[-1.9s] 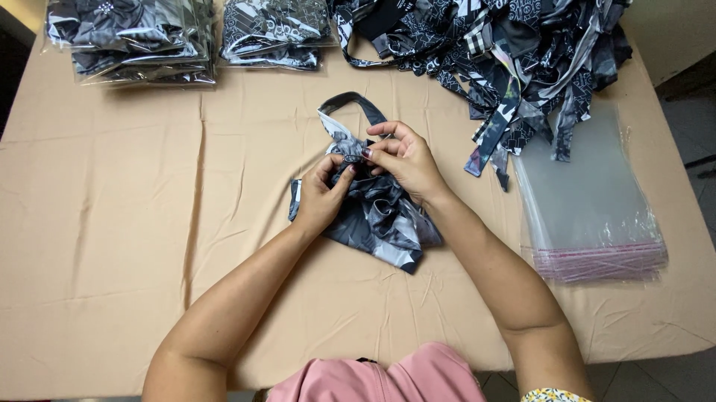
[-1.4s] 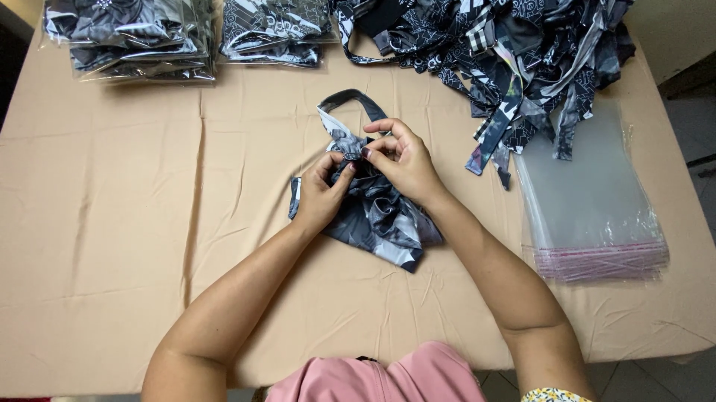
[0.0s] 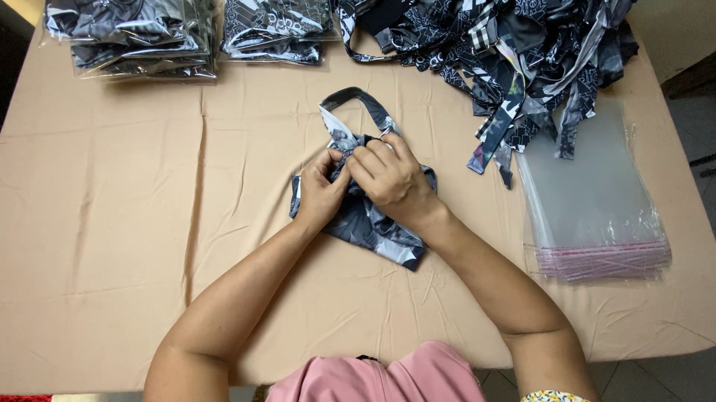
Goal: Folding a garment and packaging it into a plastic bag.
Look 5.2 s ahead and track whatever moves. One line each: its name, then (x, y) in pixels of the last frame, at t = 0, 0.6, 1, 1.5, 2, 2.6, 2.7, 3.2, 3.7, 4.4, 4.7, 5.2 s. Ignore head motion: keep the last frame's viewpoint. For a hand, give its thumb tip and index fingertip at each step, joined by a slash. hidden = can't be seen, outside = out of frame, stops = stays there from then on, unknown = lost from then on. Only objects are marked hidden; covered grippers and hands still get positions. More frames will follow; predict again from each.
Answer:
left hand: (353, 162)/(349, 163) (353, 162)/(357, 156) (352, 161)/(356, 155) (350, 160)/(355, 157) (355, 163)/(359, 156) (352, 162)/(355, 151) (352, 161)/(355, 151) (354, 164)/(357, 158) (353, 163)/(358, 163) (352, 165)/(355, 155) (351, 165)/(354, 146) (358, 167)/(351, 145)
right hand: (353, 161)/(350, 157) (361, 154)/(355, 144) (365, 152)/(358, 144) (366, 148)/(361, 137) (363, 159)/(357, 147) (366, 162)/(357, 149) (364, 158)/(358, 148) (374, 146)/(359, 144) (368, 155)/(355, 146) (371, 161)/(356, 150) stops

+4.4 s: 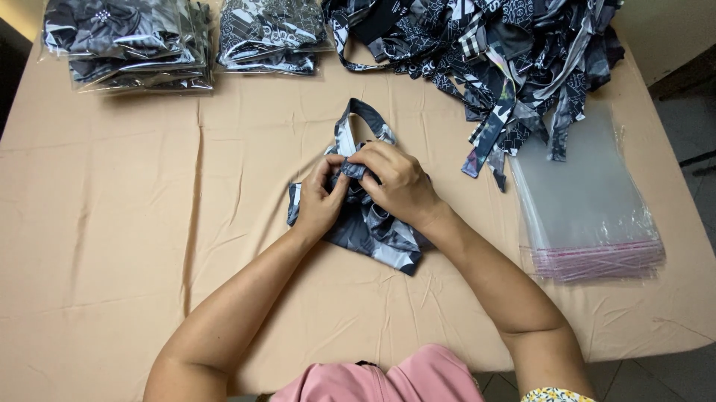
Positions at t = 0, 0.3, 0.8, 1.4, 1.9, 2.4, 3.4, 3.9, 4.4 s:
right hand: (365, 168)/(350, 158) (364, 169)/(350, 159) (363, 168)/(353, 159) (359, 170)/(354, 164) (363, 162)/(360, 153) (361, 162)/(366, 151) (355, 163)/(363, 134) (365, 152)/(368, 138) (370, 156)/(365, 146)

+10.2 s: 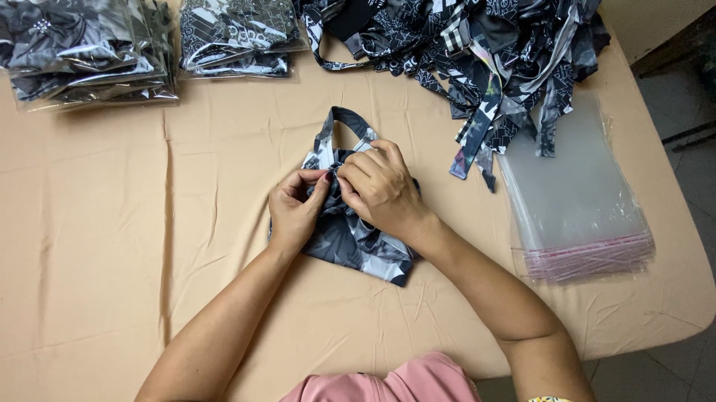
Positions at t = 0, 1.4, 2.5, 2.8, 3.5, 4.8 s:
grey camouflage-print dress with straps and bow: (346, 221) (357, 214) (356, 209) (352, 192) (352, 189) (369, 59)
left hand: (330, 178)/(328, 172) (299, 160)/(315, 160) (292, 148)/(293, 122) (291, 141)/(283, 94) (339, 130)/(335, 119) unknown
right hand: (339, 176)/(341, 176) (373, 168)/(378, 159) (402, 144)/(394, 129) (419, 108)/(421, 80) (407, 144)/(404, 134) (501, 79)/(490, 78)

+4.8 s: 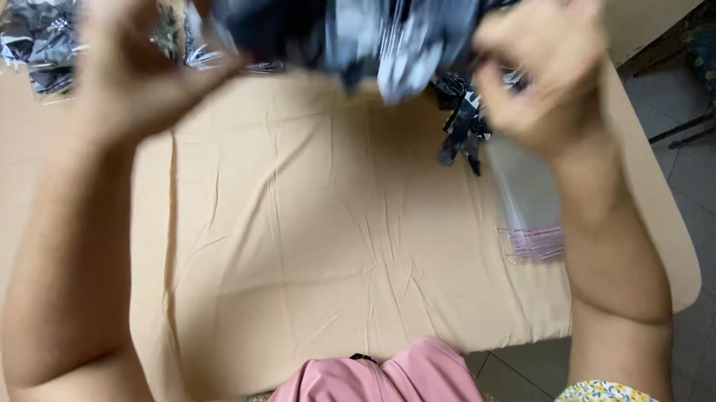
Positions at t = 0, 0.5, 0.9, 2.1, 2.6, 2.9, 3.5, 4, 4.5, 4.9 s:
grey camouflage-print dress with straps and bow: (352, 33) (329, 121) (330, 125) (343, 58) (355, 185) (362, 198) (384, 150) (386, 141) (375, 139) (377, 142)
right hand: (479, 50)/(468, 49) (388, 201)/(390, 179) (398, 197)/(405, 174) (400, 170)/(382, 153) (354, 260)/(330, 254) (370, 126)/(365, 87) (420, 95)/(426, 59) (322, 210)/(324, 176) (350, 160)/(351, 140) (351, 164)/(351, 150)

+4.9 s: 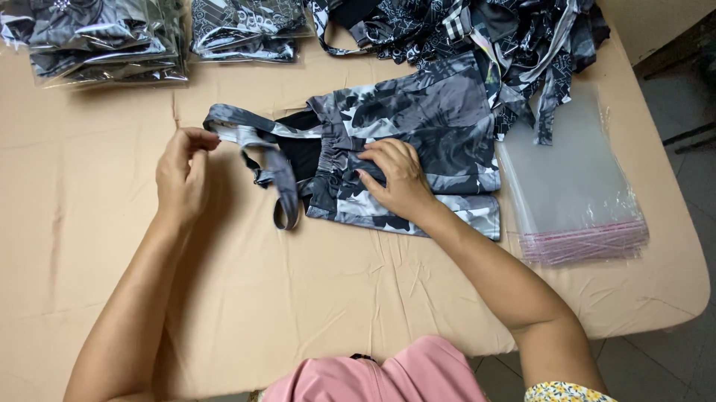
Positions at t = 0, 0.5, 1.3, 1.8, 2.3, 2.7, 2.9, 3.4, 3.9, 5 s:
grey camouflage-print dress with straps and bow: (386, 151) (386, 151) (383, 148) (384, 149) (385, 149) (384, 150) (385, 149) (354, 150) (357, 146) (347, 165)
left hand: (201, 153)/(217, 140) (282, 167)/(284, 132) (162, 144)/(170, 132) (143, 149)/(125, 131) (161, 197)/(167, 166) (207, 144)/(194, 110) (221, 128)/(217, 118) (148, 131)/(127, 93) (257, 197)/(259, 189) (264, 96)/(256, 90)
right hand: (359, 172)/(359, 158) (359, 175)/(359, 159) (359, 176)/(359, 161) (360, 176)/(360, 161) (360, 178)/(359, 162) (359, 178)/(359, 162) (356, 174)/(356, 161) (331, 231)/(328, 198) (397, 212)/(399, 205) (453, 61)/(454, 52)

